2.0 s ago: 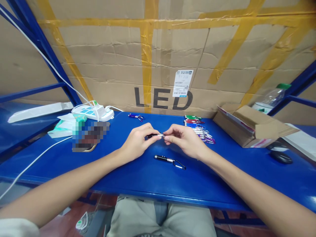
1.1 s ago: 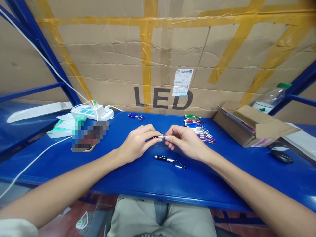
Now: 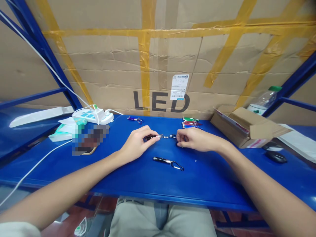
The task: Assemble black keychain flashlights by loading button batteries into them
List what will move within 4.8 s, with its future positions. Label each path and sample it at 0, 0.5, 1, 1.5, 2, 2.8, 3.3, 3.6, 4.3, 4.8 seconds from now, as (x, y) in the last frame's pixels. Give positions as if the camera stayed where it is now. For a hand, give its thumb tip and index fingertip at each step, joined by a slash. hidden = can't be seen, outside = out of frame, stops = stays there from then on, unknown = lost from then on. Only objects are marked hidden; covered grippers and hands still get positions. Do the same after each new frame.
right hand: (179, 144)/(180, 144) (178, 145)/(180, 147) (175, 143)/(177, 144) (172, 143)/(175, 146) (172, 144)/(172, 145) (171, 144)/(171, 145) (171, 144)/(170, 145) (170, 144)/(169, 144) (165, 142)/(164, 142) (164, 142)/(163, 141)

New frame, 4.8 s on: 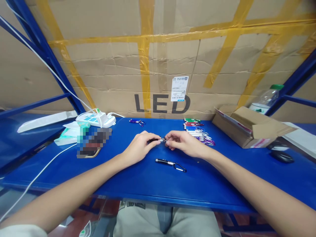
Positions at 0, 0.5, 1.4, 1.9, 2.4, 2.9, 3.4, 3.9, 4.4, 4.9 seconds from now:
black flashlight body: (157, 140) (156, 139) (157, 140) (156, 139) (155, 137) (157, 141) (162, 154) (166, 156) stops
flashlight cap with black carabiner: (165, 140) (165, 139) (166, 135) (165, 135) (165, 136) (168, 141) (176, 156) (178, 159) stops
left hand: (161, 142)/(162, 141) (161, 141)/(161, 139) (161, 143)/(163, 140) (161, 142)/(162, 139) (159, 139)/(160, 136) (161, 143)/(162, 142) (165, 156)/(166, 153) (166, 158)/(166, 156) (158, 142)/(163, 136) (155, 142)/(156, 141)
right hand: (166, 143)/(165, 143) (165, 142)/(166, 141) (166, 139)/(167, 138) (166, 138)/(165, 138) (166, 139)/(165, 140) (171, 145)/(171, 145) (180, 156)/(185, 158) (183, 161)/(189, 163) (170, 141)/(163, 137) (169, 143)/(163, 144)

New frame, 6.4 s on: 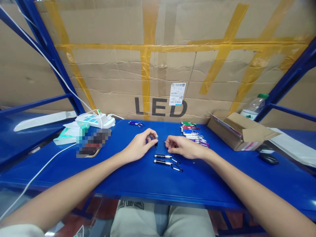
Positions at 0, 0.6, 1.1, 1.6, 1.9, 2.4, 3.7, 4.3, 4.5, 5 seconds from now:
right hand: (168, 151)/(168, 149) (168, 144)/(166, 147) (168, 143)/(162, 141) (168, 144)/(163, 144) (167, 143)/(162, 142) (168, 142)/(162, 141) (171, 142)/(166, 142) stops

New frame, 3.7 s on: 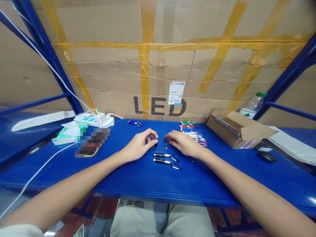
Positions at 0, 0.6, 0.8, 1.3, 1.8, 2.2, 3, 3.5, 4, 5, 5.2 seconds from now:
black flashlight body: (152, 138) (152, 138) (152, 138) (153, 138) (153, 138) (154, 140) (158, 143) stops
left hand: (158, 141)/(158, 138) (158, 141)/(158, 138) (158, 141)/(158, 138) (158, 141)/(158, 138) (158, 141)/(158, 139) (159, 144)/(159, 141) (161, 147)/(163, 145) stops
right hand: (171, 141)/(165, 141) (169, 140)/(165, 141) (169, 140)/(165, 140) (169, 140)/(165, 141) (174, 144)/(168, 141) (174, 148)/(167, 143) (167, 144)/(162, 133) (166, 144)/(159, 133) stops

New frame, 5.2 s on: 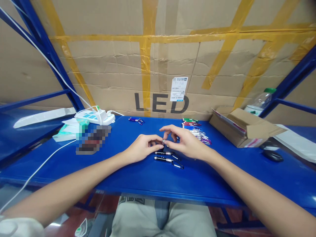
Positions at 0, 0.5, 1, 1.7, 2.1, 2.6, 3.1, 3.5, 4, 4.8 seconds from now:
silver button battery: (168, 146) (168, 146) (167, 145) (164, 139) (163, 139) hidden hidden hidden hidden hidden
left hand: (163, 146)/(165, 144) (162, 144)/(165, 141) (161, 142)/(162, 139) (162, 145)/(164, 143) (162, 145)/(164, 143) (161, 143)/(165, 141) (162, 143)/(166, 141) (161, 143)/(165, 141) (160, 143)/(162, 141) (160, 141)/(162, 140)
right hand: (165, 141)/(160, 132) (171, 140)/(163, 133) (169, 146)/(161, 139) (166, 140)/(160, 130) (166, 140)/(160, 130) (170, 134)/(165, 126) (169, 142)/(163, 135) (169, 142)/(162, 135) (166, 138)/(160, 131) (167, 137)/(161, 130)

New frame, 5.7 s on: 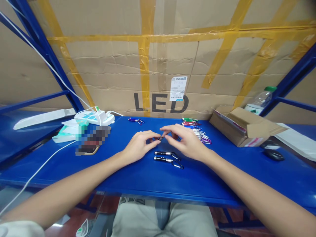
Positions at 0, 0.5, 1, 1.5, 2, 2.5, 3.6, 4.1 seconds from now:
flashlight cap with black carabiner: hidden (175, 136) (172, 136) (167, 135) (166, 136) (165, 138) (166, 139) (164, 137)
right hand: (167, 136)/(160, 131) (176, 135)/(176, 135) (172, 135)/(172, 137) (166, 135)/(166, 136) (166, 136)/(166, 138) (164, 137)/(165, 140) stops

